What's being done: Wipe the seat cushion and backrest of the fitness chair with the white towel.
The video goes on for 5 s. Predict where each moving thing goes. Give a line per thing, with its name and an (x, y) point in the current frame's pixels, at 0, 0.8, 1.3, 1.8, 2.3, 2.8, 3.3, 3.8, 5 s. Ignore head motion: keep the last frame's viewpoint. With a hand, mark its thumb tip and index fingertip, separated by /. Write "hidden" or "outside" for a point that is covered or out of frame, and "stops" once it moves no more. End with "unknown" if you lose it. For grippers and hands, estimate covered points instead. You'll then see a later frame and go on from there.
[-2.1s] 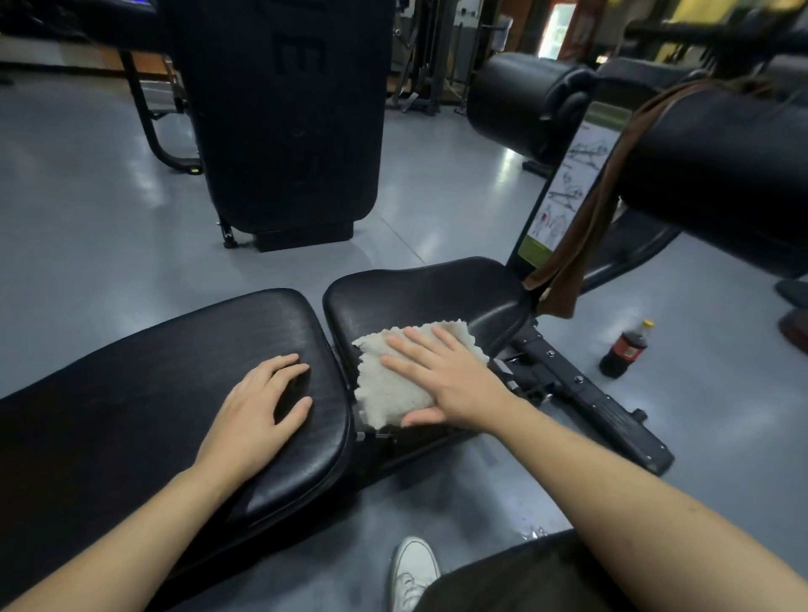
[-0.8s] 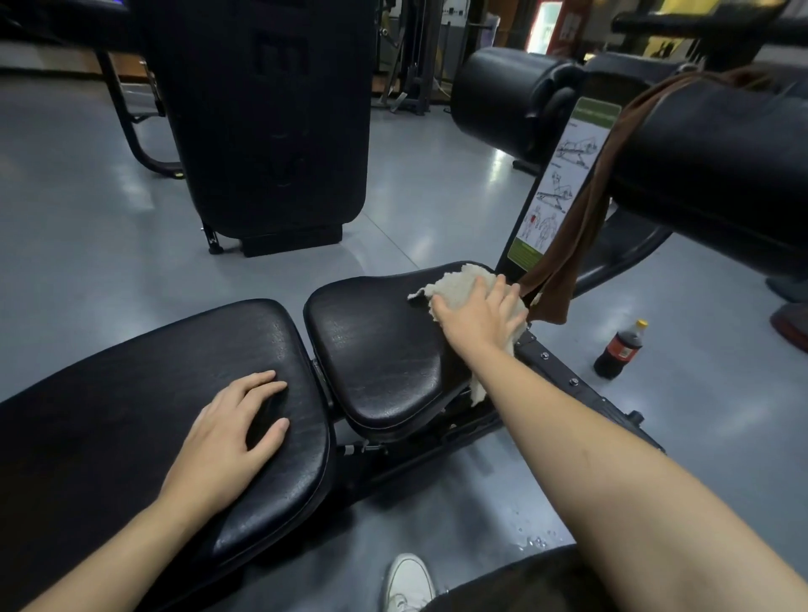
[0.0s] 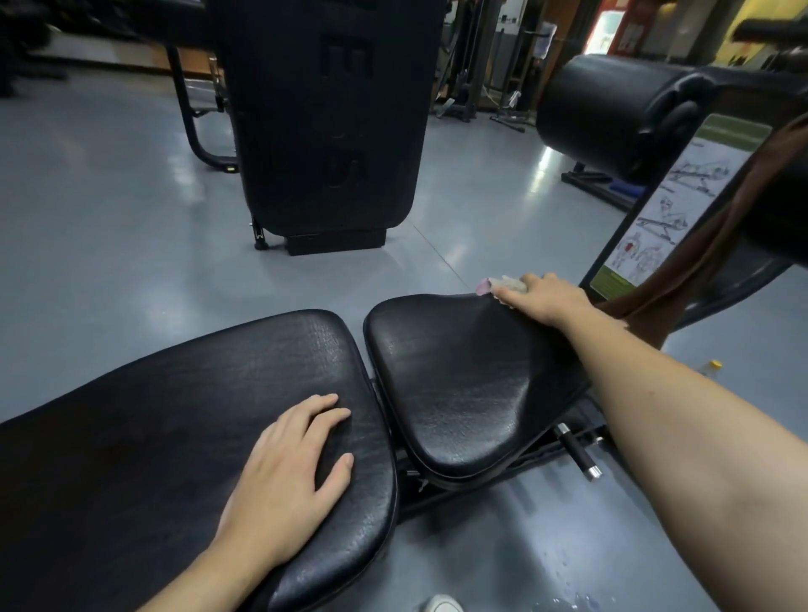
white towel with scalloped edges: (508, 286) (429, 305) (458, 371) (499, 367) (499, 330) (469, 420) (419, 461) (288, 606) (307, 491)
left hand: (347, 459)/(350, 415) (347, 457)/(348, 415) (344, 459)/(344, 414) (343, 456)/(343, 409) (343, 453)/(344, 410) (345, 457)/(344, 409) (332, 426)/(366, 421) (239, 530)/(294, 499) (364, 477)/(331, 402)
right hand: (489, 282)/(520, 286) (349, 320)/(370, 312) (403, 389)/(409, 338) (448, 374)/(456, 328) (440, 332)/(454, 297) (413, 436)/(402, 389) (349, 457)/(334, 415) (289, 544)/(282, 488) (425, 399)/(426, 372)

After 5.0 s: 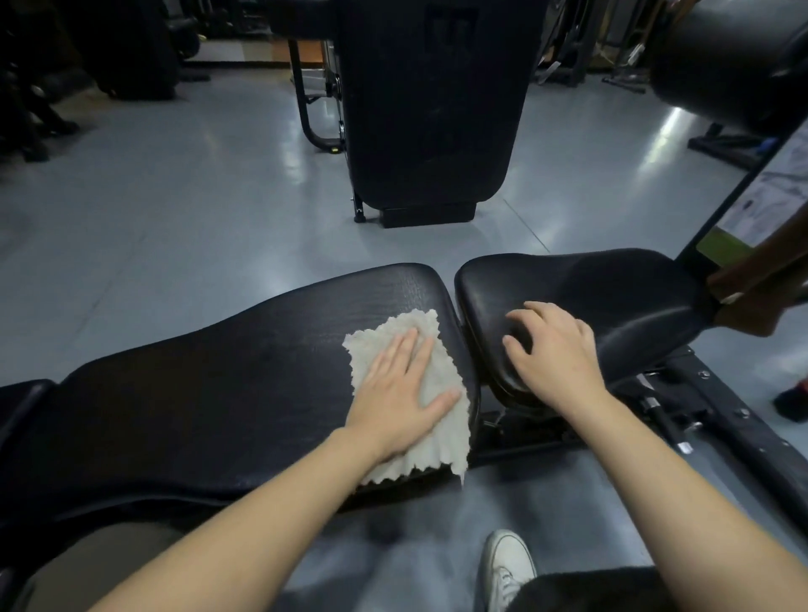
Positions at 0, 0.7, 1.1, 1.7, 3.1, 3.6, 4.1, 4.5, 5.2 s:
white towel with scalloped edges: (408, 394) (409, 320) (404, 402) (357, 339) (276, 382) (244, 361) (254, 429) (241, 401) (183, 386)
left hand: (454, 388)/(428, 331) (446, 310)/(422, 276) (445, 395)/(428, 341) (392, 328)/(379, 297) (309, 373)/(302, 334) (270, 339)/(250, 319) (288, 425)/(282, 376) (274, 391)/(271, 351) (206, 362)/(194, 341)
right hand: (509, 335)/(512, 315) (493, 336)/(497, 305) (454, 342)/(461, 317) (407, 343)/(418, 317) (323, 395)/(344, 378) (301, 387)/(318, 345) (297, 383)/(315, 348) (298, 388)/(313, 352) (255, 388)/(275, 357)

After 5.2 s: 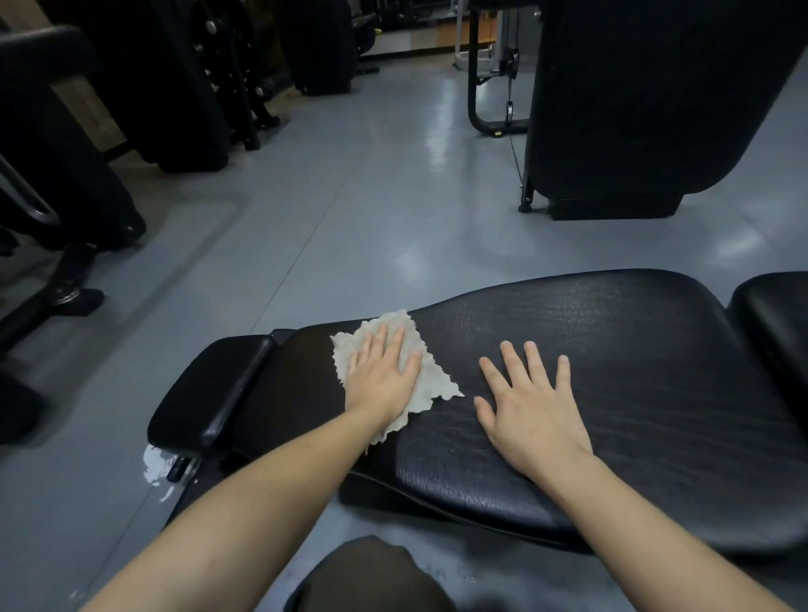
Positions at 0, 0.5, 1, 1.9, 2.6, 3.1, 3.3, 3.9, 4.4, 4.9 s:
white towel with scalloped edges: (389, 371) (376, 417) (328, 379) (280, 433) (358, 455) (391, 441) (415, 430) (474, 433) (517, 466) (594, 490)
left hand: (413, 352)/(399, 326) (404, 423)/(405, 377) (354, 362)/(349, 337) (284, 406)/(249, 402) (381, 454)/(366, 415) (417, 505)/(421, 415) (436, 523)/(452, 407) (476, 539)/(516, 418) (584, 567)/(602, 439) (626, 590)/(600, 421)
right hand: (480, 396)/(486, 360) (477, 395)/(486, 352) (480, 400)/(493, 371) (476, 395)/(484, 351) (475, 396)/(485, 352) (479, 404)/(477, 365) (487, 406)/(479, 366) (564, 413)/(549, 364) (600, 438)/(578, 391) (616, 516)/(602, 415)

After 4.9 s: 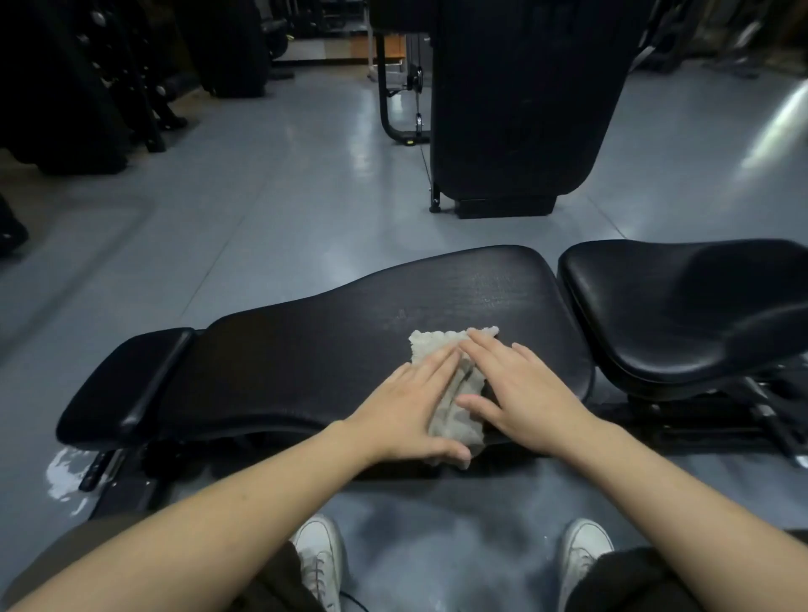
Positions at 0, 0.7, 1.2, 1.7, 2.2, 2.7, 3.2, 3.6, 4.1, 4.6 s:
white towel with scalloped edges: (452, 391) (431, 382) (541, 379) (543, 364) (533, 341) (520, 287) (487, 272) (469, 276) (405, 286) (328, 313)
left hand: (473, 452)/(458, 346) (380, 453)/(367, 353) (398, 449)/(390, 340) (401, 451)/(391, 341) (406, 450)/(391, 340) (407, 448)/(390, 341) (406, 444)/(392, 341) (393, 387)/(393, 343) (370, 362)/(356, 333) (370, 367)/(357, 339)
right hand: (458, 397)/(459, 341) (390, 453)/(406, 360) (502, 451)/(516, 369) (505, 367)/(547, 310) (496, 314)/(546, 286) (481, 269)/(524, 250) (452, 262)/(477, 255) (430, 273)/(455, 259) (368, 285)/(393, 273) (292, 317)/(318, 302)

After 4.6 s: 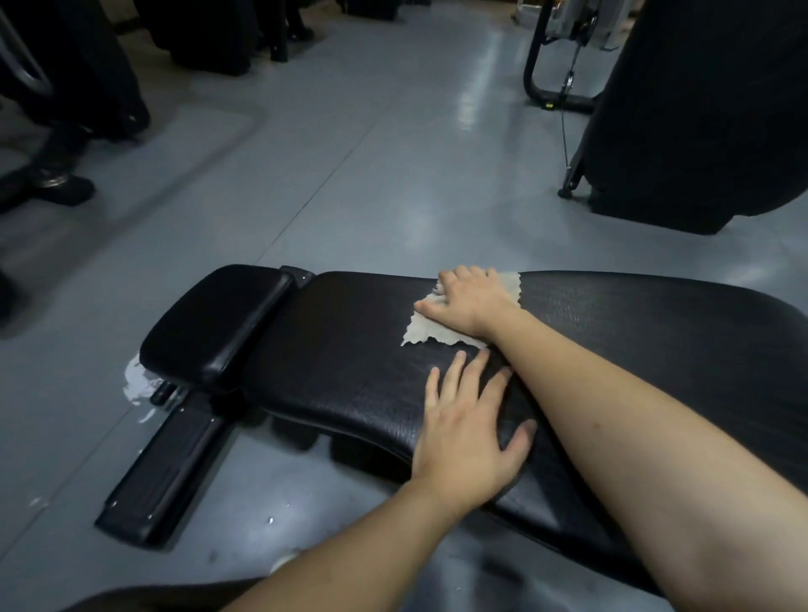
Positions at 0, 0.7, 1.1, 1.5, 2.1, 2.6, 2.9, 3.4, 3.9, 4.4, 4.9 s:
white towel with scalloped edges: (458, 308) (489, 311) (469, 303) (398, 299) (336, 292) (310, 324) (294, 349) (317, 378) (419, 412) (449, 430) (430, 430)
left hand: (529, 420)/(509, 367) (493, 298)/(485, 270) (484, 287)/(470, 273) (409, 283)/(400, 275) (339, 280)/(321, 270) (314, 316)/(283, 303) (298, 341)/(255, 333) (341, 381)/(297, 365) (438, 431)/(420, 380) (433, 371)/(431, 356) (417, 350)/(400, 354)
right hand: (418, 303)/(446, 288) (533, 308)/(547, 276) (533, 309)/(547, 275) (534, 309)/(547, 276) (533, 309)/(548, 275) (535, 310)/(549, 277) (536, 311)/(543, 280) (498, 368)/(517, 320) (470, 456)/(466, 405) (469, 408)/(454, 397) (437, 375)/(431, 351)

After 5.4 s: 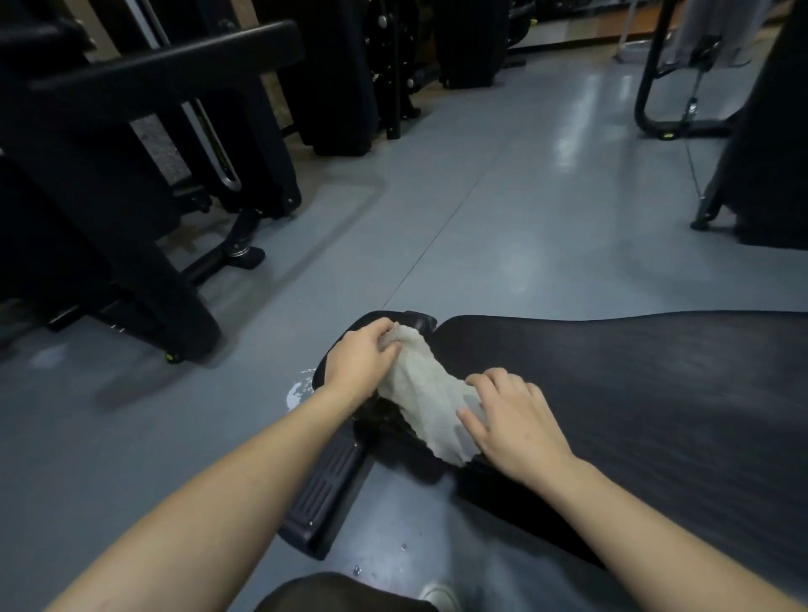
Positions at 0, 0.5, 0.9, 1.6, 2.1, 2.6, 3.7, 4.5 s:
white towel with scalloped edges: (427, 394) (381, 366) (377, 370) (368, 368) (402, 333) (410, 329) (347, 360) (370, 370)
left hand: (395, 341)/(392, 340) (348, 312)/(354, 312) (394, 360)/(374, 344) (396, 385)/(393, 342) (418, 349)/(435, 323) (433, 332)/(426, 318) (361, 356)/(333, 341) (395, 384)/(389, 346)
right hand: (460, 405)/(466, 379) (404, 379)/(413, 363) (405, 385)/(428, 369) stops

